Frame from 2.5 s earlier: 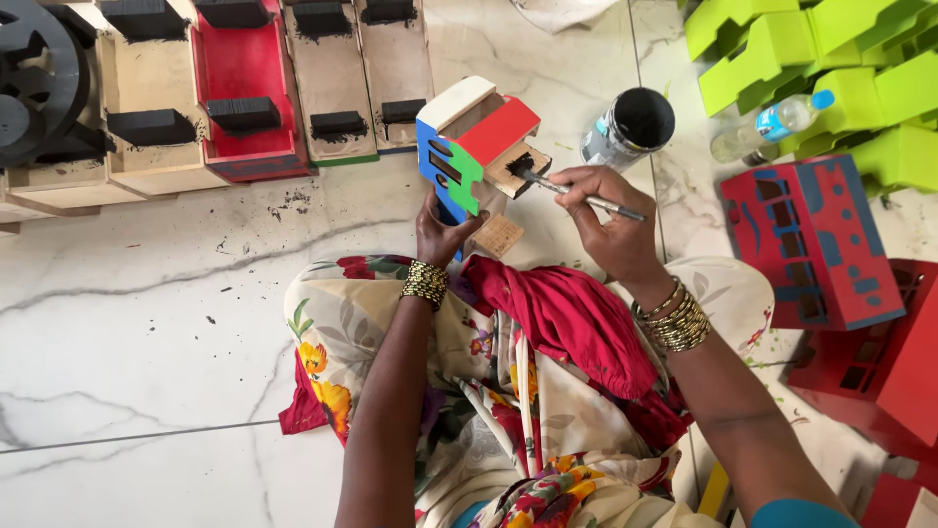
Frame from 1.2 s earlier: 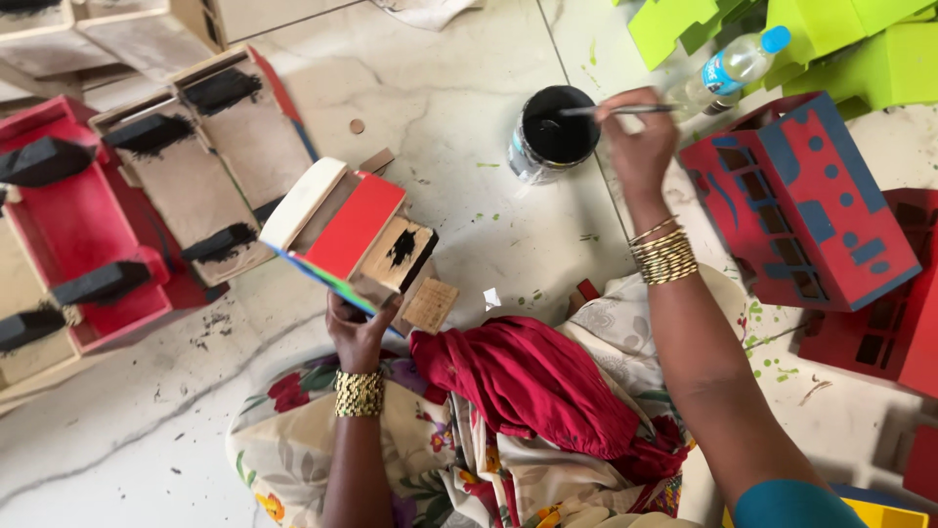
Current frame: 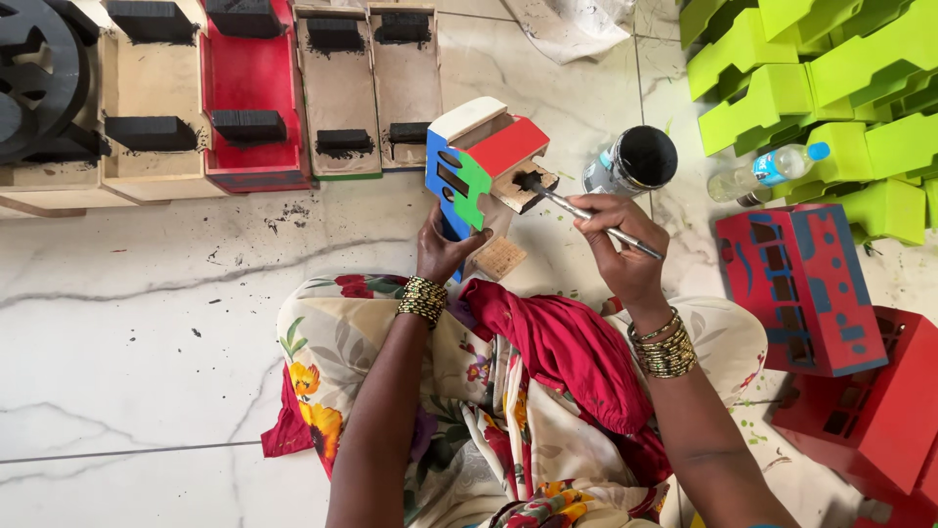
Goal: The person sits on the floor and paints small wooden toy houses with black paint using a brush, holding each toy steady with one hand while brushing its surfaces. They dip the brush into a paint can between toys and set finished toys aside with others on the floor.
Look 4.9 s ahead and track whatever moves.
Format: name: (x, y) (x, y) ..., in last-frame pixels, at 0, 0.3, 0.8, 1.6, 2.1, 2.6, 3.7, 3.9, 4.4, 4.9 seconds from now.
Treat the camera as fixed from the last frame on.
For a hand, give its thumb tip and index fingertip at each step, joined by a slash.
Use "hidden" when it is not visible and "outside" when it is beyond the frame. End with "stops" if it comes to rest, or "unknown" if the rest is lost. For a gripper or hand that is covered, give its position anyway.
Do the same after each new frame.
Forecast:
blue, green and red wooden toy: (484, 173) (488, 176) (492, 178) (496, 183) (501, 185) (500, 184) (496, 183) (499, 182) stops
paintbrush: (592, 219) (591, 232) (601, 228) (601, 227) (587, 219) (590, 212) (623, 234) (615, 244) (628, 215) (598, 231)
right hand: (580, 218)/(589, 222) (578, 228)/(585, 233) (586, 227)/(592, 233) (582, 228)/(584, 227) (580, 225)/(577, 221) (583, 217)/(583, 216) (613, 238)/(617, 238) (605, 241)/(608, 243) (616, 215)/(617, 214) (586, 233)/(585, 234)

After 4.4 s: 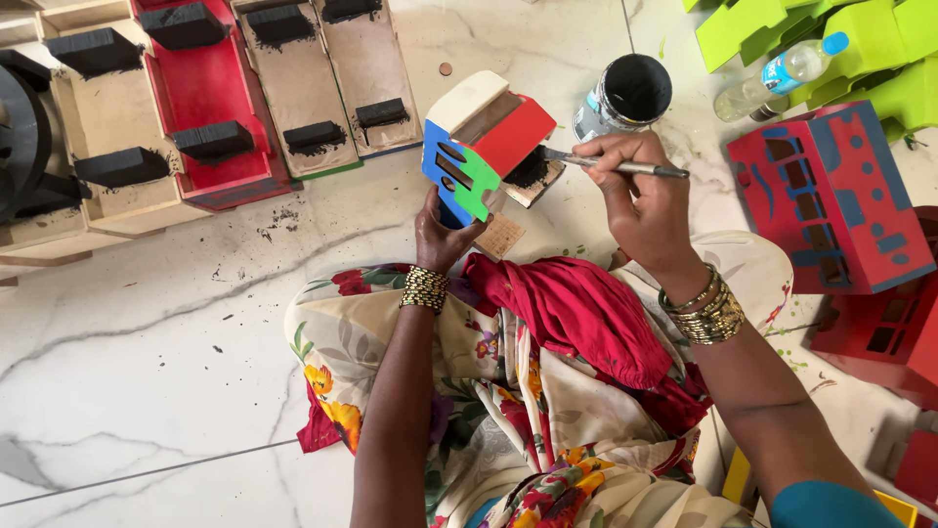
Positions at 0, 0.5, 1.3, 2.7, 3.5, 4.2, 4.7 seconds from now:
blue, green and red wooden toy: (485, 151) (484, 152) (482, 153) (473, 150) (463, 169) (458, 184) (461, 163)
paintbrush: (613, 164) (582, 188) (599, 163) (621, 181) (685, 97) (660, 105) (707, 119)
left hand: (488, 215)/(458, 185) (488, 217)/(459, 187) (487, 220)/(457, 191) (482, 217)/(451, 187) (475, 228)/(446, 198) (475, 239)/(448, 207) (478, 224)/(446, 190)
right hand: (601, 166)/(600, 166) (569, 193)/(567, 194) (585, 169)/(589, 168) (606, 185)/(613, 181) (683, 94)/(696, 93) (646, 109)/(653, 105) (712, 123)/(724, 113)

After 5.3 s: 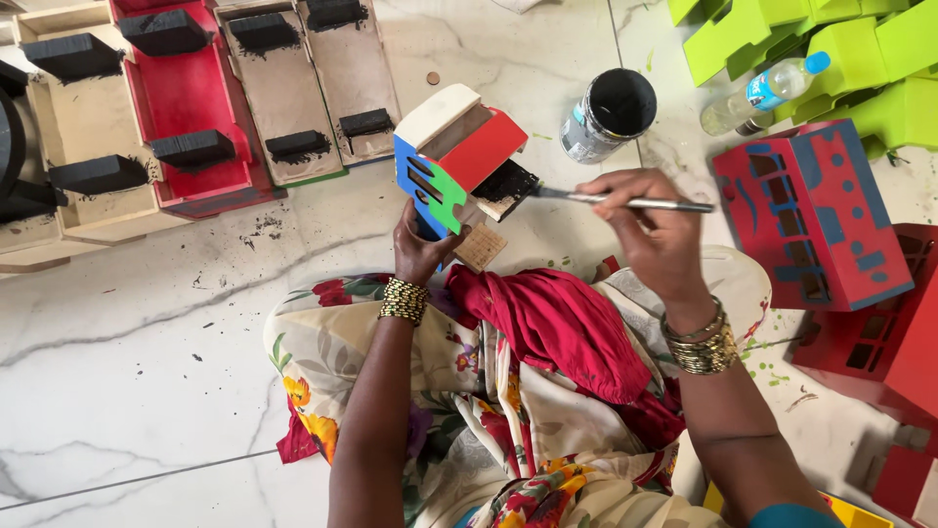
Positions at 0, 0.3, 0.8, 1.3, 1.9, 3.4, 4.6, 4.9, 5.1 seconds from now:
blue, green and red wooden toy: (459, 161) (457, 163) (463, 163) (457, 164) (460, 164) (467, 182) (431, 167) (445, 156) (455, 150)
paintbrush: (616, 199) (603, 202) (607, 183) (606, 192) (599, 193) (680, 95) (666, 129) (689, 141) (682, 154)
right hand: (601, 202)/(607, 201) (587, 203)/(593, 202) (590, 186)/(594, 186) (591, 200)/(597, 195) (583, 198)/(587, 195) (669, 88)/(676, 92) (667, 132)/(679, 128) (679, 131)/(695, 129) (671, 155)/(688, 149)

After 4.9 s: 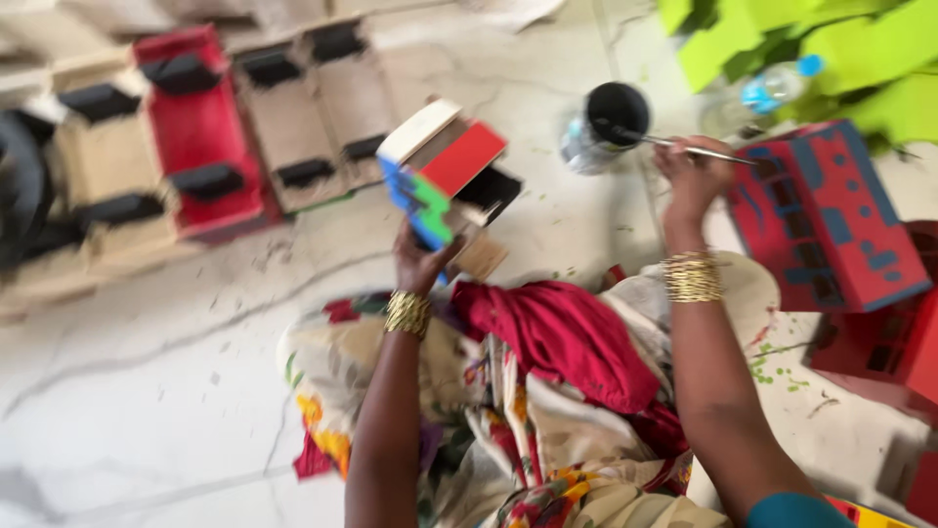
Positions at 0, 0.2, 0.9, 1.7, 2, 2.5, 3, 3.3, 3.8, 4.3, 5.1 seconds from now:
blue, green and red wooden toy: (446, 175) (455, 169) (467, 170) (459, 171) (459, 172) (459, 172) (462, 170) (464, 169) (465, 169) (459, 168) (455, 170)
paintbrush: (686, 148) (677, 162) (575, 218) (582, 214) (584, 220) (579, 229) (497, 277) (514, 295) (515, 292) (495, 275) (497, 270)
right hand: (675, 139)/(691, 137) (666, 164)/(682, 158) (570, 224)/(570, 227) (575, 219)/(578, 226) (571, 224)/(575, 228) (575, 230)/(574, 237) (503, 294)/(502, 286) (524, 318)/(518, 311) (525, 314)/(520, 307) (500, 299)/(498, 290) (499, 289)/(498, 281)

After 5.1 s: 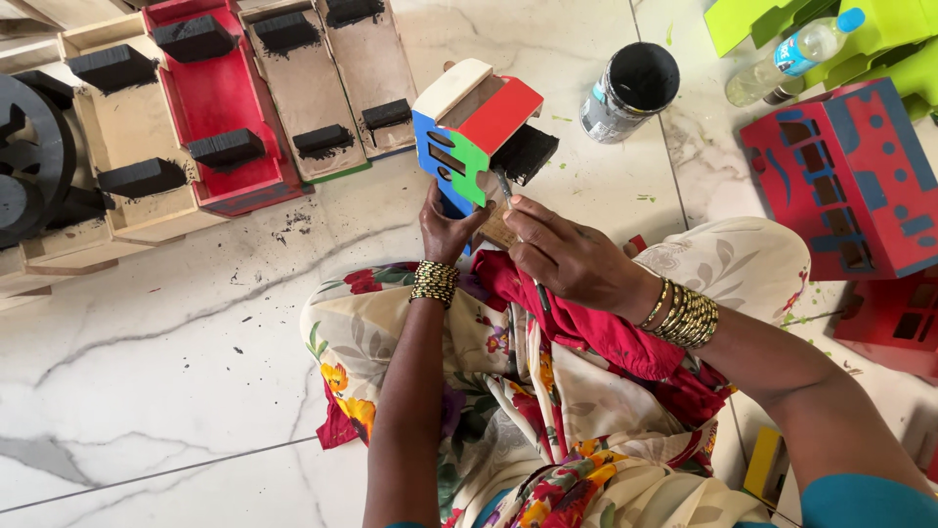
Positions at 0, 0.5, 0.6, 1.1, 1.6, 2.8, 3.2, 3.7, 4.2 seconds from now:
paintbrush: (523, 238) (520, 240) (525, 239) (543, 250) (575, 237) (552, 193) (556, 192) (553, 183) (577, 186)
left hand: (489, 204)/(460, 176) (489, 205)/(460, 177) (489, 205)/(461, 178) (487, 203)/(459, 177) (483, 197)/(435, 170) (498, 182)/(456, 162) (503, 181)/(462, 161) stops
right hand: (525, 257)/(524, 248) (522, 262)/(523, 253) (528, 262)/(528, 253) (543, 266)/(545, 261) (578, 271)/(579, 255) (566, 205)/(555, 203) (567, 204)/(560, 204) (560, 205)/(559, 199) (584, 195)/(579, 197)

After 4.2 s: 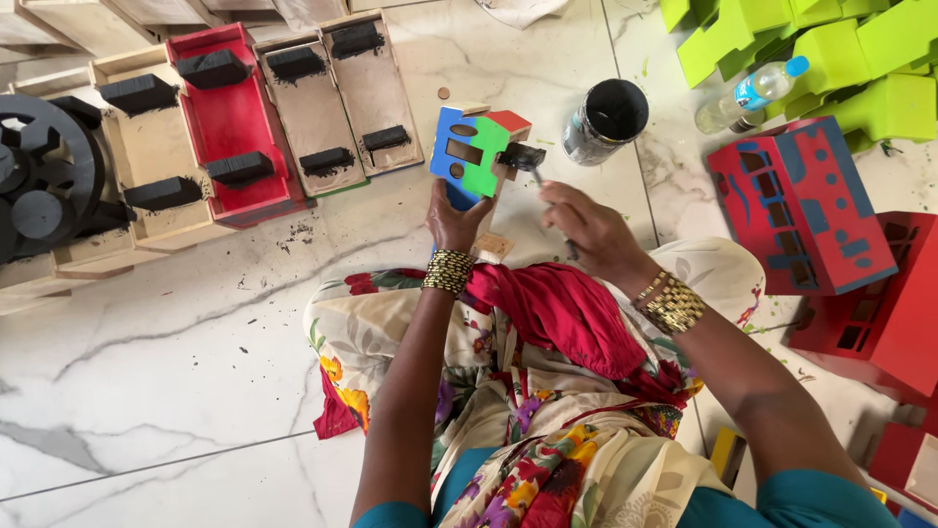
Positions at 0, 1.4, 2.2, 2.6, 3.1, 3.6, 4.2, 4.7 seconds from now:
blue, green and red wooden toy: (478, 158) (479, 161) (479, 162) (475, 162) (478, 163) (466, 163) (440, 182) (451, 176)
paintbrush: (553, 210) (535, 213) (528, 213) (552, 220) (544, 225) (582, 201) (593, 165) (580, 205)
left hand: (492, 197)/(455, 181) (497, 201)/(458, 183) (496, 203)/(458, 183) (489, 202)/(449, 182) (490, 205)/(452, 185) (482, 202)/(437, 182) (450, 199)/(430, 188) (470, 206)/(443, 186)
right hand: (559, 218)/(554, 219) (543, 220)/(530, 204) (542, 223)/(526, 214) (564, 233)/(557, 233) (552, 241)/(546, 240) (586, 212)/(588, 213) (590, 167)/(603, 162) (572, 202)/(580, 201)

